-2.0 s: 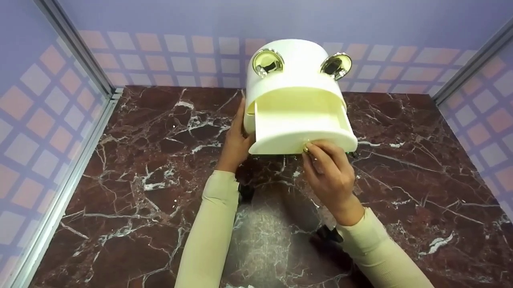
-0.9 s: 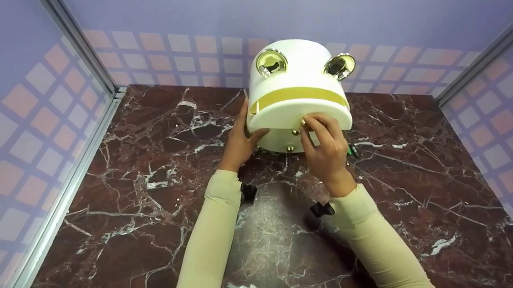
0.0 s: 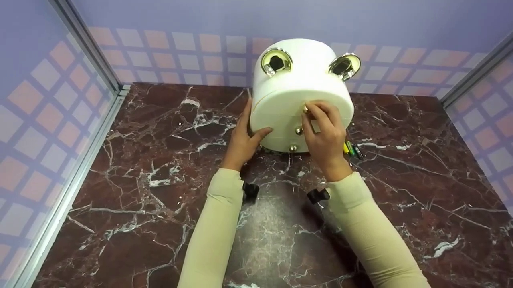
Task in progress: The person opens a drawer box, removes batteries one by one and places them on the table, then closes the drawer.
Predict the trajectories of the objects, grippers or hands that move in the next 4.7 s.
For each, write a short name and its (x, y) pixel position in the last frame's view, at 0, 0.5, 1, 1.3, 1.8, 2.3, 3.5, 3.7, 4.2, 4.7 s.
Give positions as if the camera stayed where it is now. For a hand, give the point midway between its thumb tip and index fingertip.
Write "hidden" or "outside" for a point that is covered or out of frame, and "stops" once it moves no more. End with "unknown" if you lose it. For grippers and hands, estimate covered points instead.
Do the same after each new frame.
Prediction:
left hand: (258, 111) (257, 111) (259, 109) (258, 100) (264, 91) stops
right hand: (302, 104) (302, 105) (302, 104) (303, 104) (303, 104) (302, 105) (295, 128) stops

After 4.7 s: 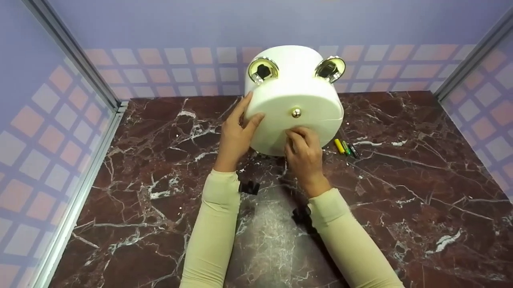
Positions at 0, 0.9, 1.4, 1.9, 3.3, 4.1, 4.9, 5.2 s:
white rectangular drawer with gold knob: (292, 132) (293, 132) (293, 133) (294, 134) (295, 140) (295, 143) stops
left hand: (255, 100) (265, 88) stops
right hand: (285, 131) (285, 131) (286, 132) (286, 132) (287, 148) (286, 153) (288, 159) (287, 159)

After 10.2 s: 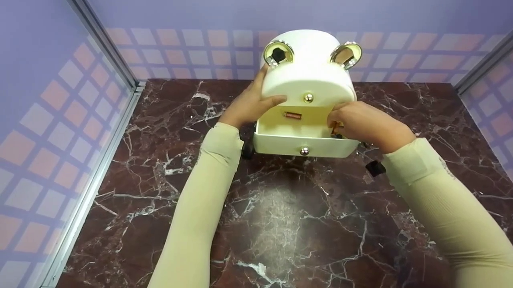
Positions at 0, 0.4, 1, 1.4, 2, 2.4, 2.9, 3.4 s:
dark red battery: (334, 130) hidden hidden hidden (322, 130) (323, 126) (328, 126) (340, 120)

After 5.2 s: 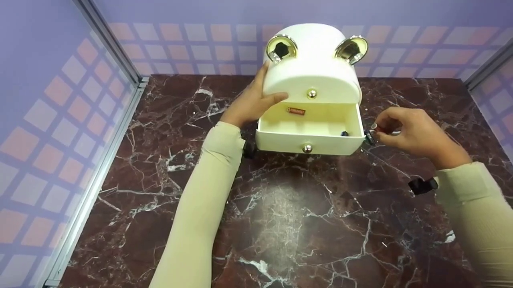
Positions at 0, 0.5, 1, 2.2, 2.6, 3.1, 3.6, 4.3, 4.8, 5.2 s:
dark red battery: (382, 128) (380, 138) (373, 141) hidden hidden hidden hidden (362, 152) stops
right hand: (374, 130) (373, 138) (365, 140) (357, 147) (356, 148) (356, 147) (357, 148) (364, 133) (364, 123) (361, 118)

